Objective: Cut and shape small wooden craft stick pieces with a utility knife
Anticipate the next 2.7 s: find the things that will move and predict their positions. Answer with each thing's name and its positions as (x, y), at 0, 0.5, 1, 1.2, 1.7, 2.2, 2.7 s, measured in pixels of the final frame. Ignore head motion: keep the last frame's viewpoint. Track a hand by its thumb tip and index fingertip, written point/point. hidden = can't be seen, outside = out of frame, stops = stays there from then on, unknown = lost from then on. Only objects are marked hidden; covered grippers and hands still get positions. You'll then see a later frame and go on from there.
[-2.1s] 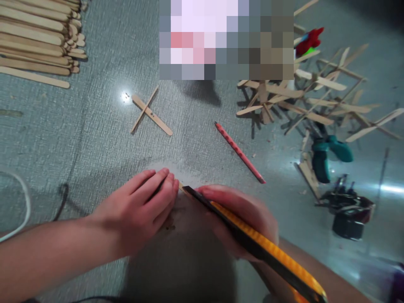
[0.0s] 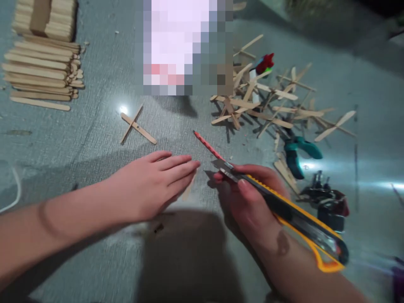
yellow and black utility knife: (284, 212) (251, 223) (235, 218) (233, 217) (233, 216) (231, 218) (222, 220)
small wooden craft stick piece: (187, 189) (187, 180) (184, 178) stops
left hand: (178, 192)/(194, 176) (171, 186)/(183, 165) (169, 186)/(182, 166) (165, 182)/(181, 168) (167, 180)/(181, 168) (166, 181)/(182, 168) (163, 182)/(182, 165)
right hand: (239, 181)/(238, 173) (207, 194)/(200, 189) (200, 188)/(191, 187) (198, 191)/(189, 187) (195, 194)/(188, 185) (197, 196)/(188, 188) (193, 198)/(181, 189)

